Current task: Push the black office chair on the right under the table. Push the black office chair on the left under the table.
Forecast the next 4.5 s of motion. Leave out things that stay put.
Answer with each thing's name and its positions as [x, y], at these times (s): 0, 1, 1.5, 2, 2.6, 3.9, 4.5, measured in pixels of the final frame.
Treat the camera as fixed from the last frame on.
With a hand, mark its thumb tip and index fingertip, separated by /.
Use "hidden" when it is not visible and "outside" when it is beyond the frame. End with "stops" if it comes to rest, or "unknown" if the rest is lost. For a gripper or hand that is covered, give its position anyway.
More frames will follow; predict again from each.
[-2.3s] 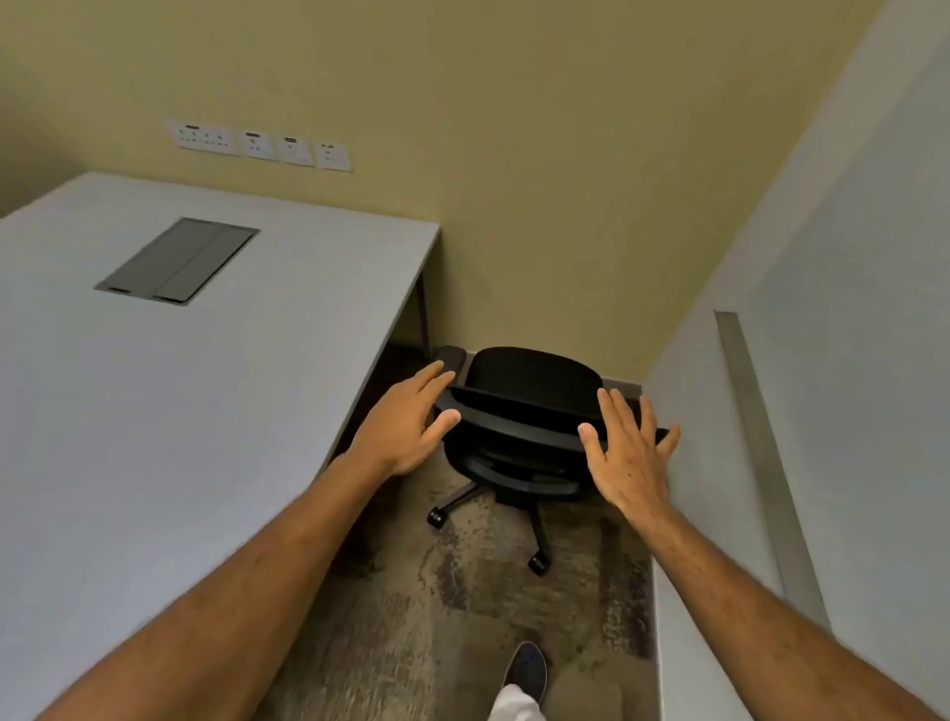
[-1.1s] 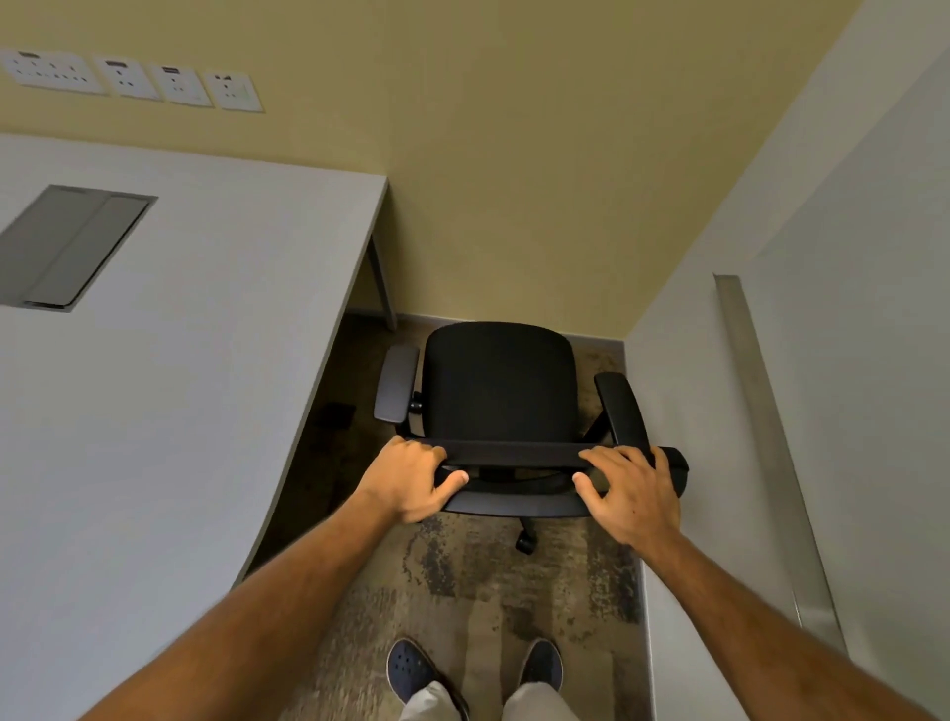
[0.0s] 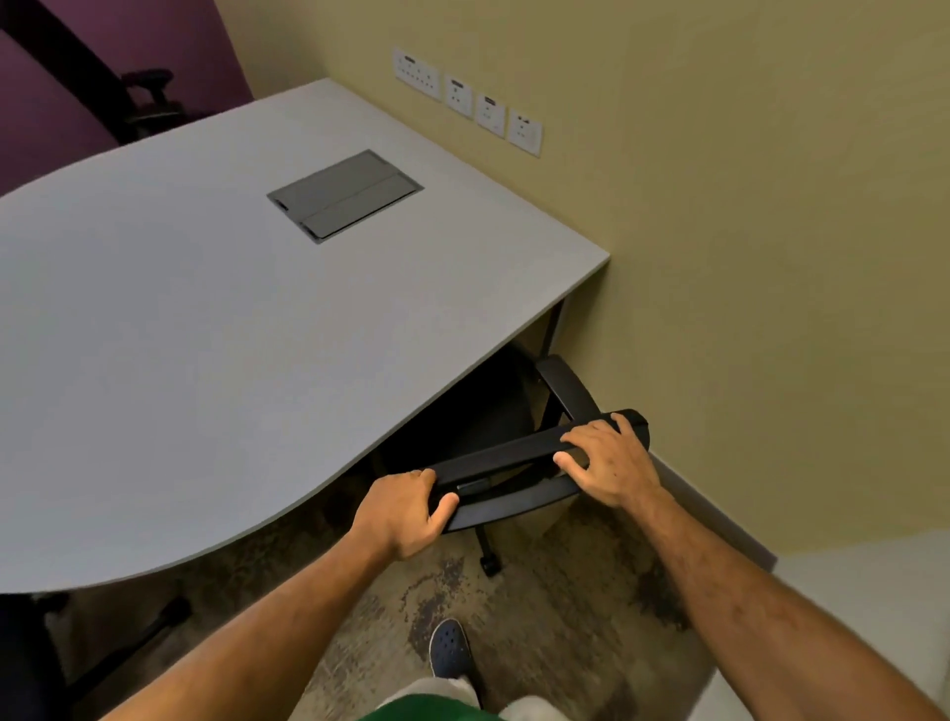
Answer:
black office chair: [497, 446] [536, 351] [510, 350] stops
black office chair: [27, 662] [27, 662] [27, 662] [27, 662] [27, 662] outside outside
left hand: [456, 490]/[434, 496] [516, 347]/[498, 364] [439, 356]/[390, 346] outside unknown
right hand: [558, 452]/[565, 440] [575, 295]/[574, 296] [495, 301]/[475, 282] outside unknown

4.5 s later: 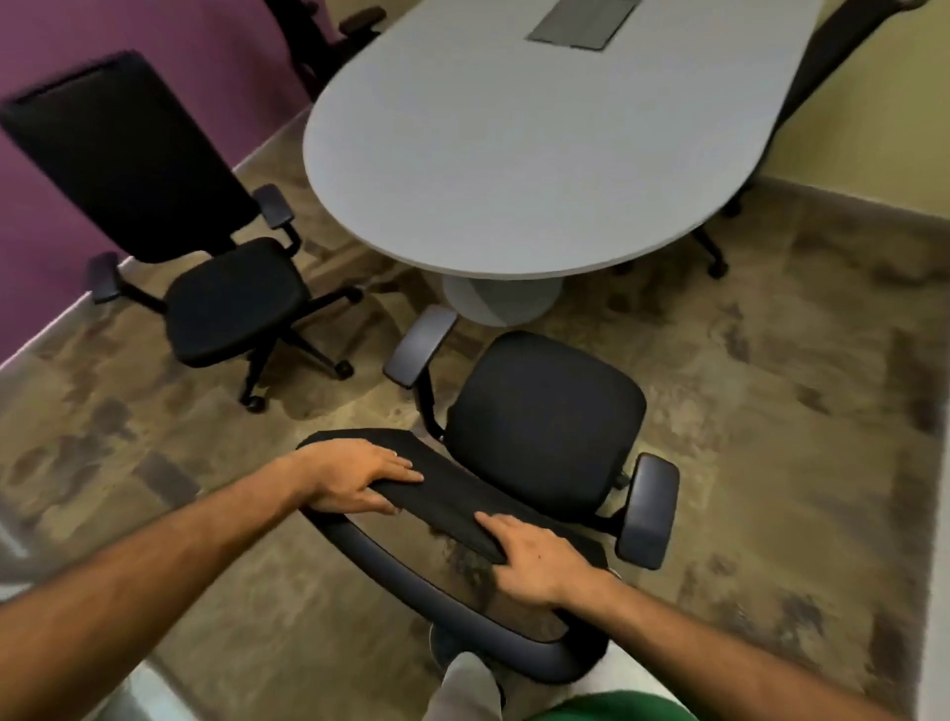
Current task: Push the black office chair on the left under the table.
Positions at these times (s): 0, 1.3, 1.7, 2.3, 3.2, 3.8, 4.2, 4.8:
black office chair: [512, 476] [579, 423] [578, 433] [578, 433] [578, 433] [568, 418] [575, 417] [575, 399]
left hand: [399, 509]/[426, 473] [559, 453]/[549, 423] [462, 310]/[463, 304] [465, 320]/[470, 298] [471, 339]/[476, 329] [518, 378]/[520, 366] [541, 421]/[527, 407] [525, 423]/[514, 384]
right hand: [487, 565]/[477, 508] [636, 449]/[645, 437] [505, 327]/[502, 338] [479, 326]/[458, 336] [487, 333]/[490, 349] [623, 384]/[628, 409] [615, 427]/[616, 436] [628, 475]/[628, 409]

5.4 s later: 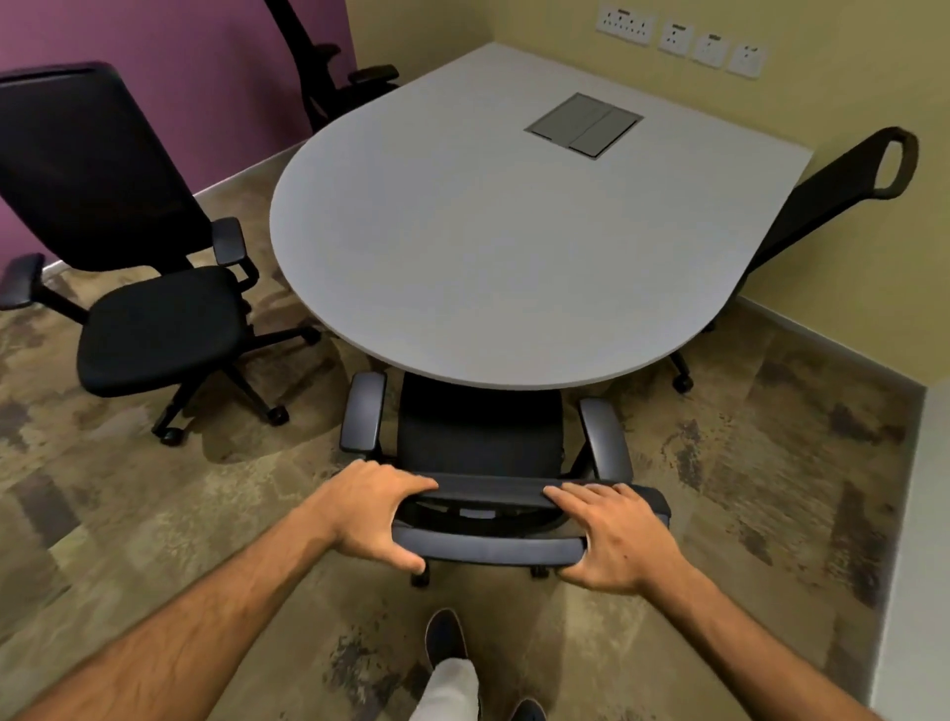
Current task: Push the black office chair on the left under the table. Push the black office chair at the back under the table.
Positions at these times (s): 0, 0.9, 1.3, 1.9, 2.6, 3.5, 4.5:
black office chair: [482, 476] [484, 482] [483, 477] [499, 457] [508, 411] [528, 417] hidden
left hand: [429, 558]/[437, 474] [400, 556]/[428, 481] [398, 564]/[427, 491] [425, 517]/[446, 466] [466, 398]/[475, 356] [479, 392]/[486, 344] outside
right hand: [553, 568]/[547, 489] [541, 600]/[540, 524] [548, 615]/[554, 551] [571, 573]/[571, 517] [573, 408]/[559, 366] [583, 401]/[575, 363] outside

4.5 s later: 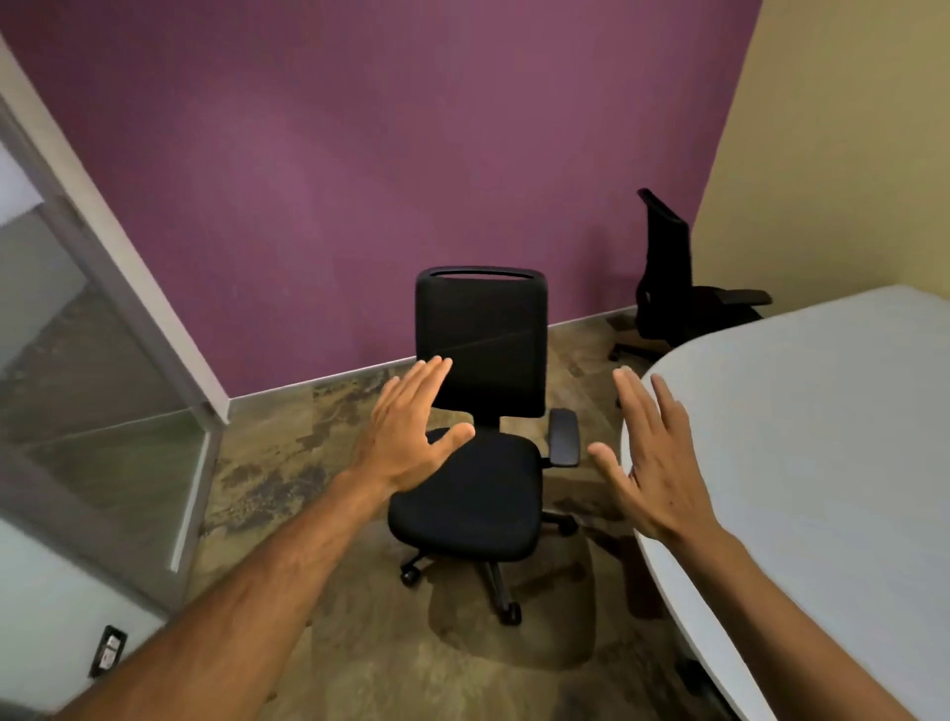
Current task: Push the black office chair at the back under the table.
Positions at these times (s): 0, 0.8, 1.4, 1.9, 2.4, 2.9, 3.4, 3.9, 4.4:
black office chair: [478, 439] [478, 439] [470, 436] [471, 442] [456, 444] [440, 411] [399, 361] [385, 347] [371, 340]
left hand: [469, 421]/[446, 358] [403, 356]/[405, 342] [406, 410]/[415, 405] [402, 431]/[393, 433] [407, 480]/[401, 486] [415, 453]/[418, 452] [399, 313]/[410, 311] [374, 291]/[393, 298] [375, 298]/[393, 310]
right hand: [593, 438]/[618, 377] [494, 412]/[519, 406] [472, 513]/[499, 528] [454, 518]/[497, 524] [473, 525]/[495, 507] [443, 478]/[472, 458] [380, 330]/[413, 327] [335, 298]/[359, 319] [331, 292]/[367, 314]

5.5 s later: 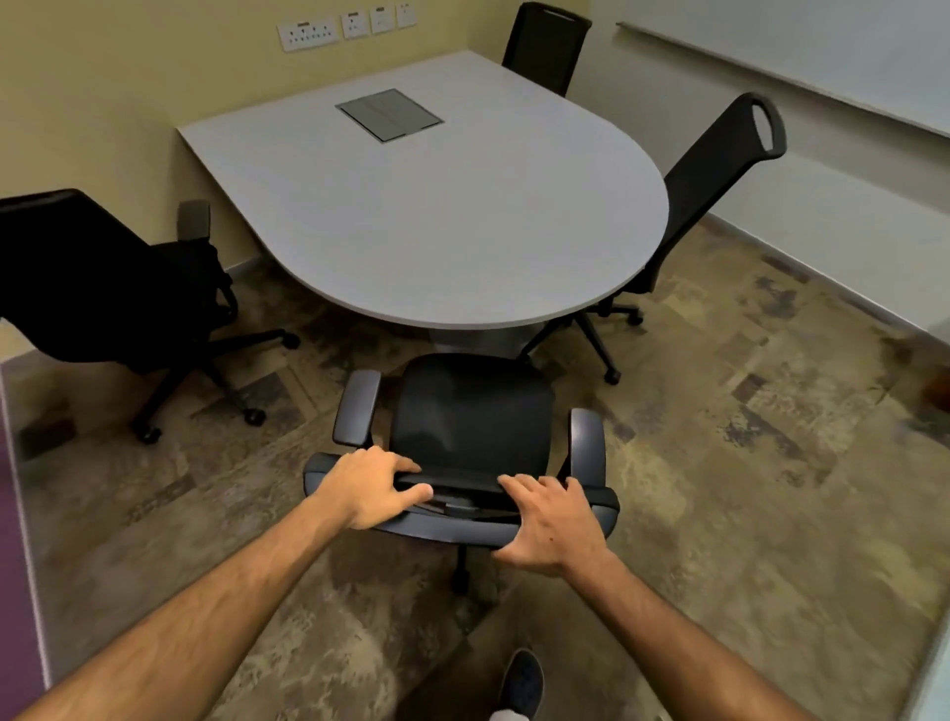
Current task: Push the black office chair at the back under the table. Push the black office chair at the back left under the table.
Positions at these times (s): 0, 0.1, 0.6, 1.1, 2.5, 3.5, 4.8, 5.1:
black office chair: [468, 461] [474, 421] [452, 388] [408, 355] [403, 326] [371, 325] stops
left hand: [432, 479]/[420, 458] [436, 440]/[424, 418] [406, 368]/[389, 370] [345, 308]/[339, 311] [323, 235]/[303, 243] [119, 166]/[110, 145] [142, 156]/[144, 145] [189, 197]/[190, 183]
right hand: [486, 547]/[499, 471] [494, 495]/[509, 433] [459, 414]/[471, 377] [392, 355]/[408, 325] [376, 275]/[390, 256] [149, 145]/[161, 122] [177, 172]/[199, 182] [200, 200]/[196, 210]

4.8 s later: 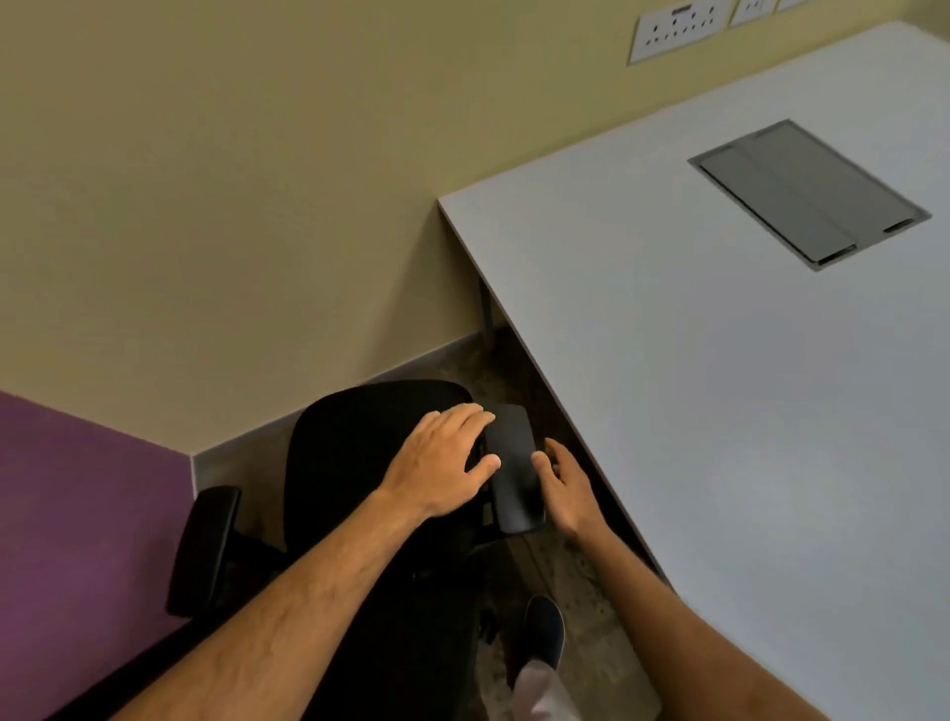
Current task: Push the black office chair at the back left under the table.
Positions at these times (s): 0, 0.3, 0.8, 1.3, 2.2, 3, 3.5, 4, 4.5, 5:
black office chair: [371, 528] [371, 528] [371, 528] [371, 528] [300, 598] [330, 573] [394, 489] [447, 395] [475, 348] [487, 343]
left hand: [498, 455]/[491, 409] [510, 437]/[506, 398] [516, 450]/[518, 416] [506, 476]/[511, 442] outside/[143, 636] [92, 636]/[104, 640] [211, 446]/[216, 449] [355, 305]/[360, 308] [433, 243]/[428, 246] [443, 244]/[447, 246]
right hand: [533, 451]/[548, 439] [518, 427]/[504, 436] [518, 433]/[504, 460] [518, 461]/[519, 468] outside/[319, 663] outside [307, 609]/[330, 619] [416, 435]/[436, 443] [488, 367]/[497, 383] [501, 350]/[517, 366]

